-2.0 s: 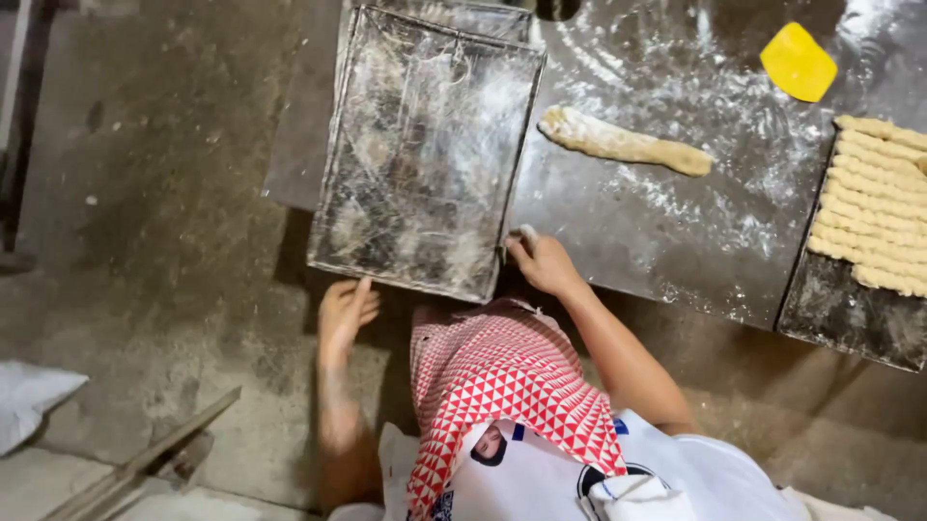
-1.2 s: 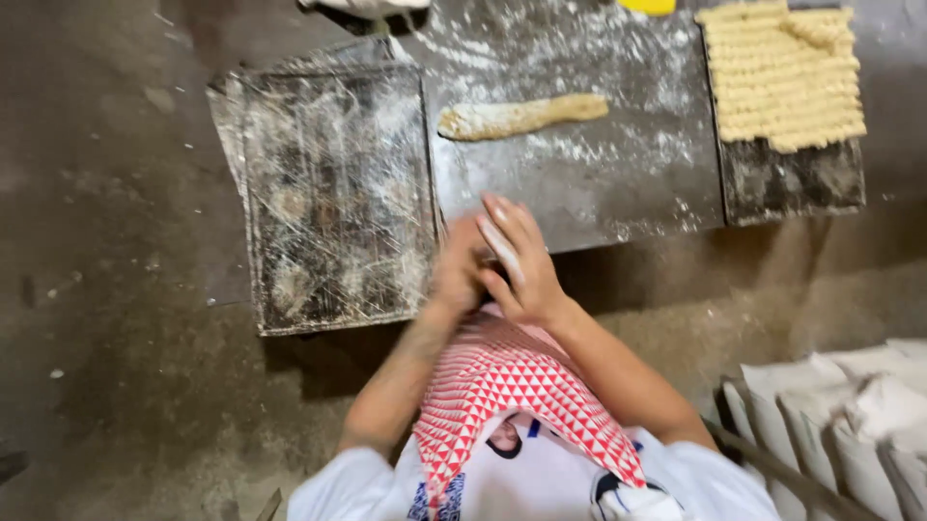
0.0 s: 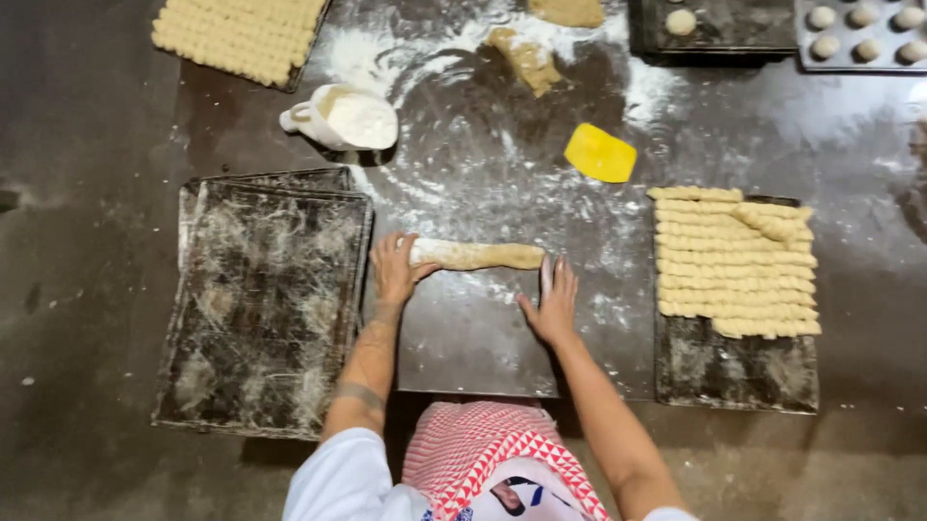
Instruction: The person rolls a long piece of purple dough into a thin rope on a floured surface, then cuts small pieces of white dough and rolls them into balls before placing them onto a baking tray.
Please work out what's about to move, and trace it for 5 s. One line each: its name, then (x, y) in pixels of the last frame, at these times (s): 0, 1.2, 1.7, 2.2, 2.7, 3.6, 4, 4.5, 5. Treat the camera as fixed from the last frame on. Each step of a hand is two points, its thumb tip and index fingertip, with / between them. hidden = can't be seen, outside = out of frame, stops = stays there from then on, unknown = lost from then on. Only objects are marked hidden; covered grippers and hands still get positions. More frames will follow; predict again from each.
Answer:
log of pale dough: (475, 256) (471, 247) (454, 245) (475, 252) (464, 264) hidden hidden hidden hidden
left hand: (439, 268)/(415, 237) (467, 253)/(458, 231) (447, 241)/(435, 232) (466, 258)/(445, 231) (458, 284)/(443, 248) (498, 208)/(468, 157) (440, 290)/(432, 259) (439, 292)/(432, 264) (436, 294)/(429, 267)
right hand: (518, 297)/(544, 259) (448, 180)/(483, 111) (497, 296)/(512, 255) (472, 276)/(475, 244) (467, 291)/(479, 241) (594, 88)/(605, 39) (537, 243)/(546, 214) (534, 278)/(540, 254) (531, 279)/(537, 253)

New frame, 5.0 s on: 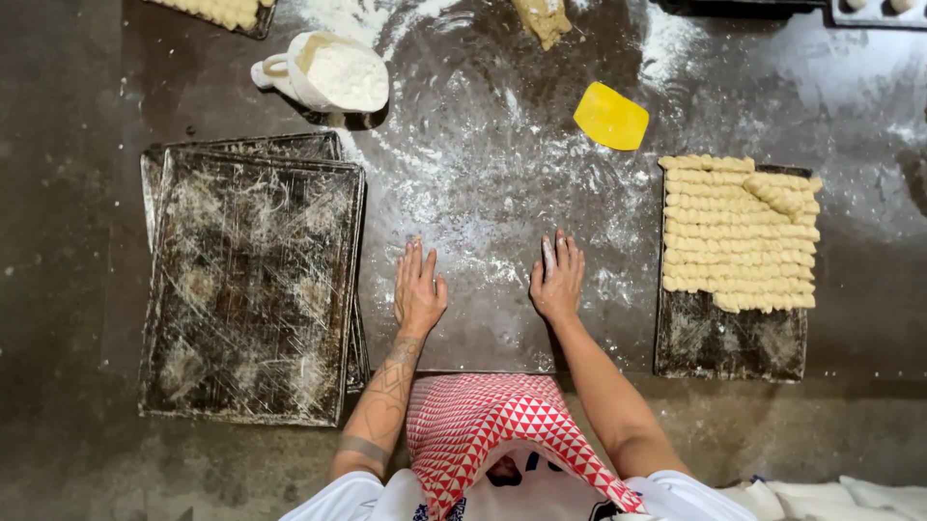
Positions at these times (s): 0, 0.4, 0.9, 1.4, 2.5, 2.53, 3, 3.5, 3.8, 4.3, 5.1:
yellow dough scraper: (610, 116) (610, 116) (610, 116) (610, 116) (625, 67) (631, 51) (611, 19) outside outside (540, 18) (562, 160)
floury lump of pale dough: (543, 20) (543, 20) (543, 20) (543, 20) (543, 20) (543, 20) (543, 20) (543, 20) (543, 20) outside (536, 151)
flat piece of pale dough: hidden hidden hidden hidden hidden hidden hidden (519, 61) (492, 119) (512, 125) hidden
left hand: (438, 277)/(431, 248) (430, 269)/(425, 243) (448, 301)/(422, 276) (455, 291)/(428, 265) (474, 153)/(461, 124) (475, 152)/(463, 123) (480, 163)/(471, 138) (470, 161)/(457, 138) (464, 161)/(445, 140) (460, 154)/(437, 131) (484, 182)/(479, 167)
right hand: (539, 263)/(546, 237) (531, 260)/(542, 231) (544, 295)/(538, 270) (549, 285)/(544, 261) (622, 117)/(632, 106) (630, 102)/(641, 93) unknown

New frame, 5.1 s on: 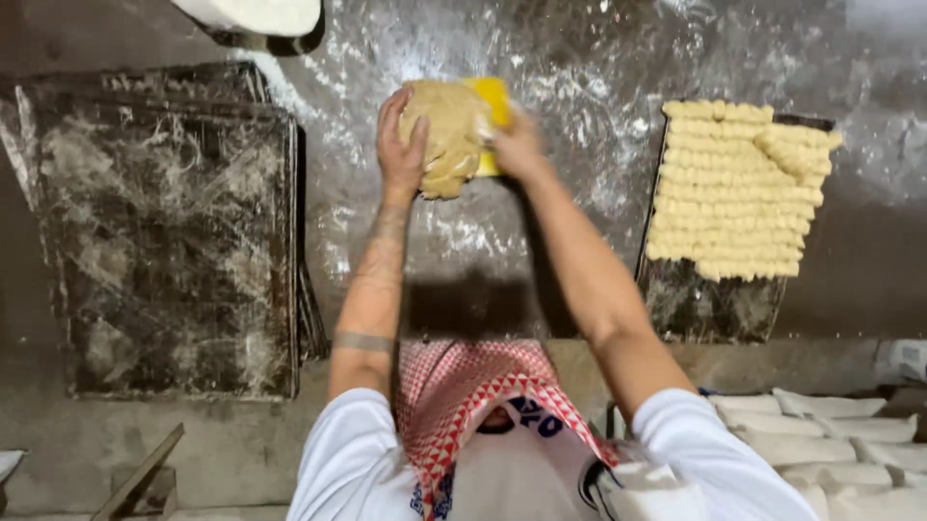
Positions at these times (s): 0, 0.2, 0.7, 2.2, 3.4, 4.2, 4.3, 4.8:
yellow dough scraper: (488, 123) (512, 150) (584, 232) hidden (780, 376) (459, 283) (413, 287) (250, 171)
floury lump of pale dough: (443, 133) (420, 148) (459, 173) (413, 325) outside stops
left hand: (411, 122)/(404, 98) (390, 133)/(390, 115) (483, 157)/(481, 120) (384, 297)/(374, 294) (647, 132)/(627, 94) (379, 274)/(377, 257) (389, 263)/(387, 241) (264, 153)/(271, 151)
right hand: (494, 126)/(496, 106) (441, 181)/(448, 158) (555, 225)/(551, 205) unknown

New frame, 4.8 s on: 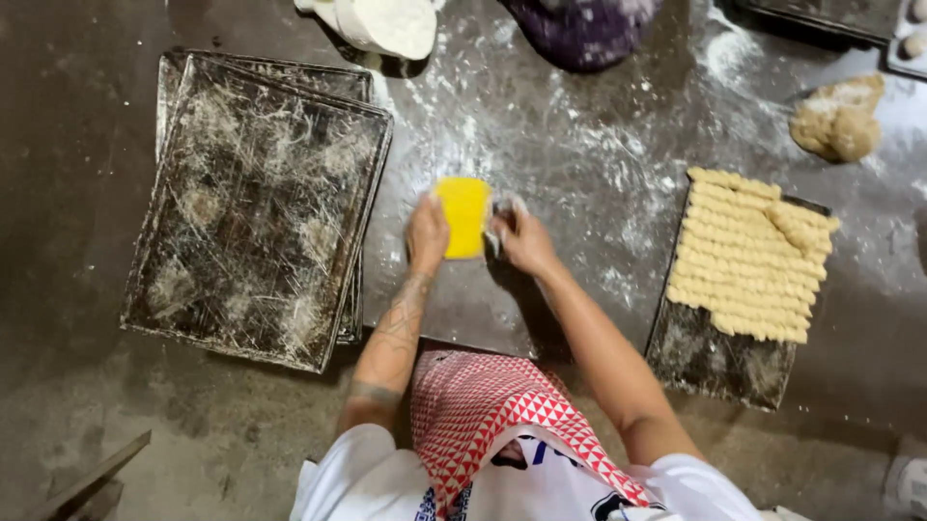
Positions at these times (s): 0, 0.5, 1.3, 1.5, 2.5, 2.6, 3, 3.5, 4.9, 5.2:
yellow dough scraper: (461, 217) (459, 196) (499, 204) (507, 217) (543, 283) (556, 282) (589, 203) (615, 240) (503, 3) (506, 45)
left hand: (446, 204)/(446, 204) (435, 183)/(433, 177) (477, 178)/(472, 178) (471, 192)/(471, 194) (515, 261)/(513, 250) (505, 263)/(503, 245) (466, 248)/(465, 220) (473, 176)/(463, 149) (453, 170)/(448, 146) (454, 170)/(447, 144)
right hand: (491, 219)/(497, 197) (400, 29)/(399, 24) (692, 366)/(699, 356) (735, 473)/(749, 468) (548, 283)/(570, 267) (552, 285)/(569, 272) (589, 211)/(598, 198) (614, 238)/(620, 222) (516, 22)/(518, 24) (505, 53)/(500, 54)

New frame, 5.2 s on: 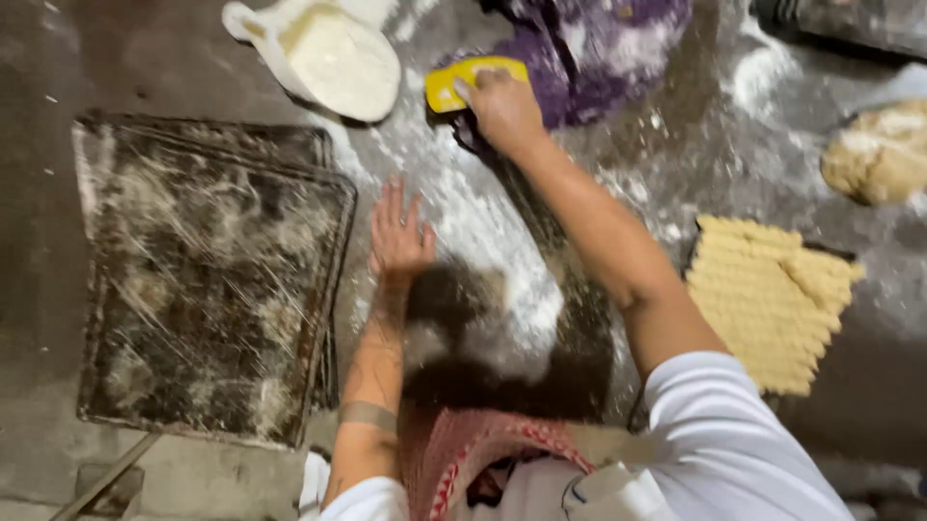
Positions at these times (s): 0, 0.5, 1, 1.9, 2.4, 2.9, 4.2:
yellow dough scraper: (472, 82) (521, 47) (499, 38) (750, 251) stops
piece of purple dough: (490, 94) (483, 90) (475, 120) (497, 184) (606, 348) (599, 306) (604, 305)
left hand: (425, 223)/(415, 191) (423, 221)/(412, 190) (419, 215)/(407, 185) (479, 185)/(458, 153) (611, 365)/(632, 320) (592, 325)/(617, 265) (588, 296)/(606, 272)
right hand: (472, 82)/(466, 81) (544, 69)/(537, 56) (520, 53)/(512, 38) (507, 189)/(524, 158) (628, 317)/(639, 304) (617, 270)/(618, 263) (599, 272)/(608, 277)

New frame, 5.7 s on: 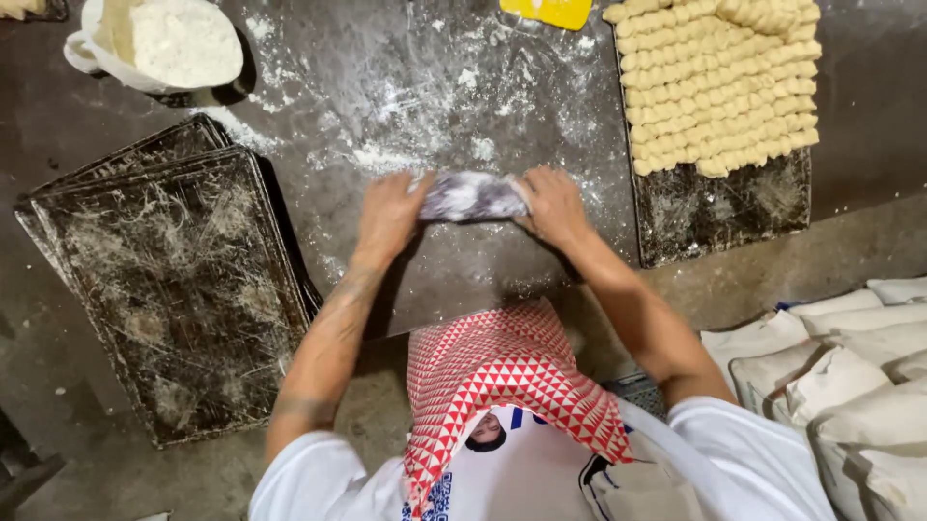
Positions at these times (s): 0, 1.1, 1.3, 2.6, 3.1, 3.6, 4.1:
piece of purple dough: (472, 197) (439, 224) (440, 194) (430, 157) (447, 145) (419, 217) (419, 217)
tray with rows of dough pieces: (717, 123) (717, 123) (717, 123) (717, 123) (717, 123) (717, 123) (715, 183)
left hand: (411, 200)/(432, 171) (466, 255)/(452, 214) (446, 182)/(418, 136) (357, 151)/(331, 110) (452, 104)/(434, 51) (526, 257)/(526, 220) (616, 258)/(607, 217)
right hand: (513, 215)/(510, 176) (479, 277)/(487, 229) (479, 182)/(496, 135) (453, 216)/(459, 168) (495, 116)/(522, 75) (678, 286)/(693, 287) (714, 270)/(707, 277)

